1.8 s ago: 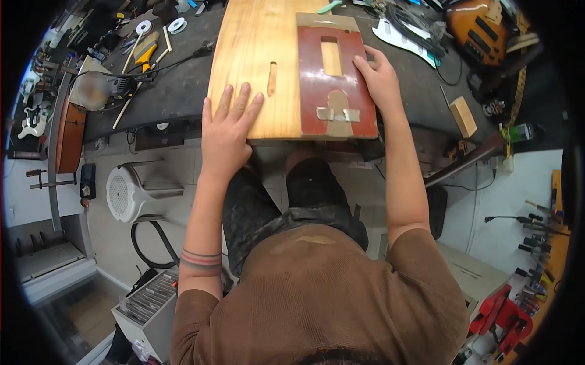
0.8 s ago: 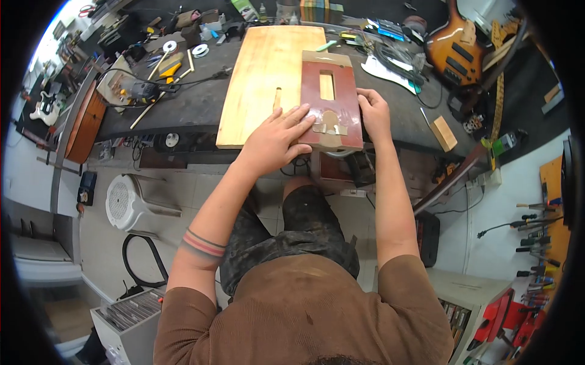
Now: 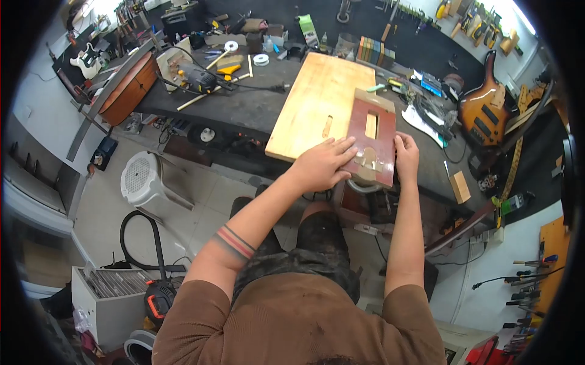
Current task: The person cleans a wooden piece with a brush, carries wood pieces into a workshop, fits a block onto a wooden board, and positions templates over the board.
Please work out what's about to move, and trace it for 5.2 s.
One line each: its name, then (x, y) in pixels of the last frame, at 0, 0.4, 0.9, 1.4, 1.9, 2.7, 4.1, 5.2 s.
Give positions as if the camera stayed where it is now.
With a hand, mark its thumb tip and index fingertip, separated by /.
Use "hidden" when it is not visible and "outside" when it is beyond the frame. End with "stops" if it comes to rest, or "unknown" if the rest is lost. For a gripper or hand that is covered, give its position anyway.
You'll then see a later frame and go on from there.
left hand: (348, 176)/(356, 149) (345, 198)/(350, 154) (222, 228)/(232, 213) (239, 232)/(236, 215) (122, 218)/(139, 220) unknown
right hand: (396, 136)/(393, 134) (404, 148)/(405, 133) (407, 187)/(411, 167) (345, 246)/(342, 250) (236, 211)/(228, 211) (84, 278)/(87, 280) outside unknown

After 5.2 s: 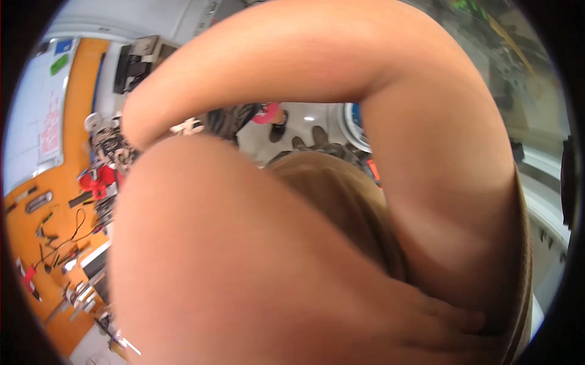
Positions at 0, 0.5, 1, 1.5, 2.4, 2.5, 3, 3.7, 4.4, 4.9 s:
left hand: (378, 308)/(415, 295) (297, 298)/(356, 302) (254, 104)/(246, 110) (217, 58)/(221, 55) (226, 21)/(224, 21) (236, 25)/(233, 23) (213, 30)/(210, 35) outside outside unknown
right hand: (195, 143)/(195, 143) (208, 98)/(207, 97) (327, 105)/(320, 107) (255, 28)/(259, 38) (241, 37)/(246, 47) (279, 56)/(282, 56) (337, 28)/(339, 32) outside unknown

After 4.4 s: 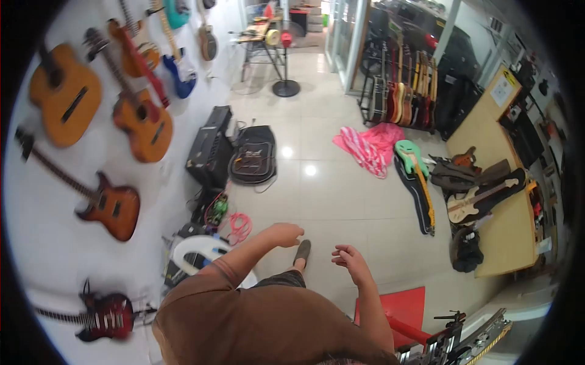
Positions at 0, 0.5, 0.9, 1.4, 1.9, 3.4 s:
left hand: (297, 244)/(300, 236) (352, 129)/(355, 128) (314, 67)/(312, 67) (320, 21)/(320, 22) (303, 17)/(302, 16) (302, 3)/(302, 4)
right hand: (341, 252)/(336, 247) (377, 137)/(374, 137) (349, 72)/(348, 73) (347, 42)/(346, 43) (303, 16)/(302, 17) (312, 5)/(312, 6)

